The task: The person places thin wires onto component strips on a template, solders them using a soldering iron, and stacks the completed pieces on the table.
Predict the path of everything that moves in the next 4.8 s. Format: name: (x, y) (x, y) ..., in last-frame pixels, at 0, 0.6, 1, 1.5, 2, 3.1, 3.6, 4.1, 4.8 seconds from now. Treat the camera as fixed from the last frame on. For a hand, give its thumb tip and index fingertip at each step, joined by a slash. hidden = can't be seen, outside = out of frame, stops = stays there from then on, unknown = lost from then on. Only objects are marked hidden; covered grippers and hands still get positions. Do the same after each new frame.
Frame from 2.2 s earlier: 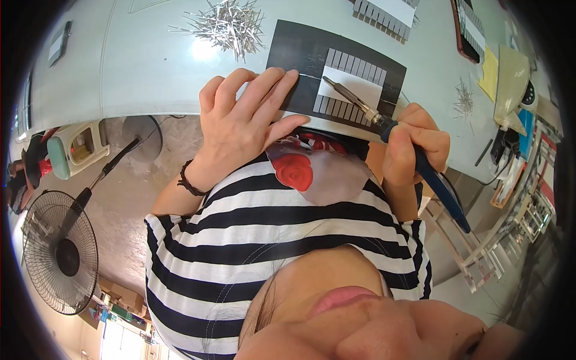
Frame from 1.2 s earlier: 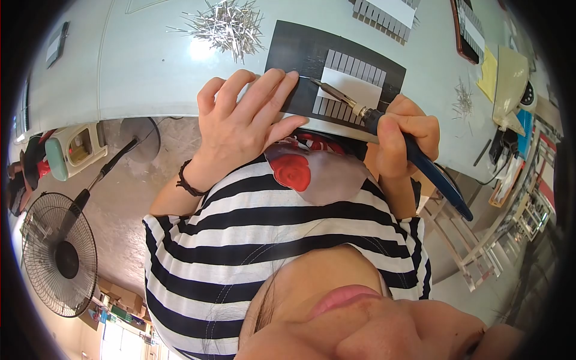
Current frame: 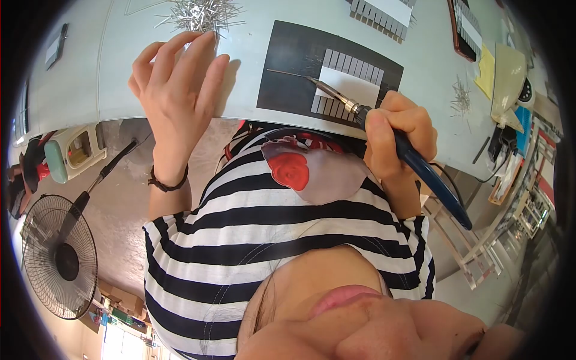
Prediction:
blue soldering iron: (371, 120) (392, 120) (457, 143) (452, 143) (463, 139) (451, 115) (450, 110) (438, 103) (452, 122)
taped solar cell strip set: (347, 86) (347, 86) (354, 92) (331, 96) outside outside hidden hidden hidden
taped solar cell strip set: (383, 9) (383, 9) (383, 9) (383, 9) (383, 9) (370, 66) (342, 86) stops
left hand: (222, 62)/(211, 39) (199, 65)/(202, 46) (334, 139)/(363, 102) (293, 107)/(327, 82) outside (348, 64)/(400, 66) (335, 113)/(363, 87) (345, 134)/(359, 102) (321, 145)/(318, 128)
right hand: (370, 112)/(386, 126) (398, 119)/(411, 127) (462, 178)/(468, 139) (462, 167)/(453, 123) (455, 157)/(464, 130) (413, 108)/(438, 113) (403, 100)/(428, 103) (392, 90)/(419, 98) (407, 104)/(433, 111)

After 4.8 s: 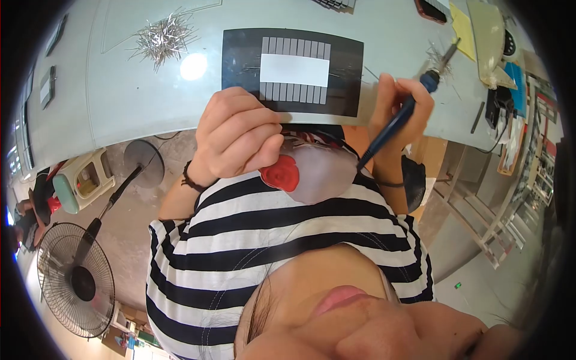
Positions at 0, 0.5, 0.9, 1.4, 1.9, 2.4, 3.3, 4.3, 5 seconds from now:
blue soldering iron: (426, 85) (389, 81) (383, 77) (405, 88) (405, 85) (408, 85) (422, 92) (455, 97) (453, 97)
taped solar cell strip set: (294, 70) (294, 68) (291, 67) (297, 68) (294, 67) (296, 67) (308, 113) (312, 57) (307, 62)
left hand: (284, 135)/(275, 119) (275, 121)/(273, 102) (277, 121)/(273, 102) (273, 120)/(269, 112) (281, 121)/(281, 106) (282, 127)/(281, 100) (277, 116)/(298, 107) (286, 54)/(296, 44) (280, 66)/(305, 57)
right hand: (374, 78)/(401, 78) (325, 104)/(353, 87) (324, 95)/(348, 81) (338, 96)/(372, 90) (339, 94)/(373, 88) (341, 94)/(374, 88) (353, 97)/(396, 93) (392, 92)/(432, 98) (389, 93)/(431, 98)

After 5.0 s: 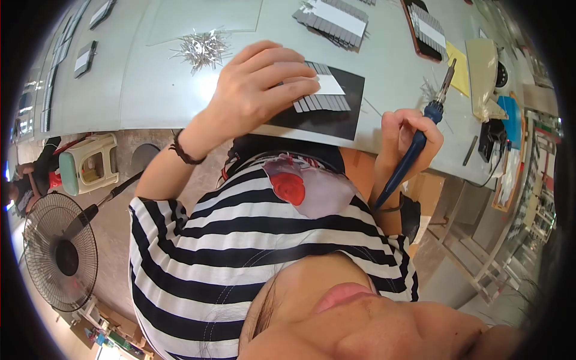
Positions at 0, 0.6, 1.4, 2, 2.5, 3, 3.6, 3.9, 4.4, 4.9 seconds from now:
blue soldering iron: (431, 116) (428, 119) (414, 109) (414, 107) (410, 103) (414, 114) (395, 98) (398, 97) (397, 105) (387, 98)
taped solar cell strip set: (315, 86) (300, 90) (303, 92) (312, 96) (309, 96) (316, 96) (314, 93) (313, 93) (310, 94) (308, 97)
left hand: (294, 87)/(314, 82) (275, 101)/(305, 86) (281, 95)/(306, 82) (307, 99)/(325, 95) (319, 101)/(333, 94) (312, 106)/(331, 100) (304, 117)/(320, 105) (301, 122)/(315, 106) (307, 142)/(316, 118) (303, 141)/(314, 119)
right hand: (379, 116)/(412, 118) (380, 119)/(411, 120) (367, 105)/(389, 105) (366, 104)/(390, 103) (361, 105)/(385, 102) (366, 109)/(388, 110) (351, 105)/(370, 97) (354, 106)/(374, 98) (358, 112)/(375, 104) (361, 110)/(363, 101)

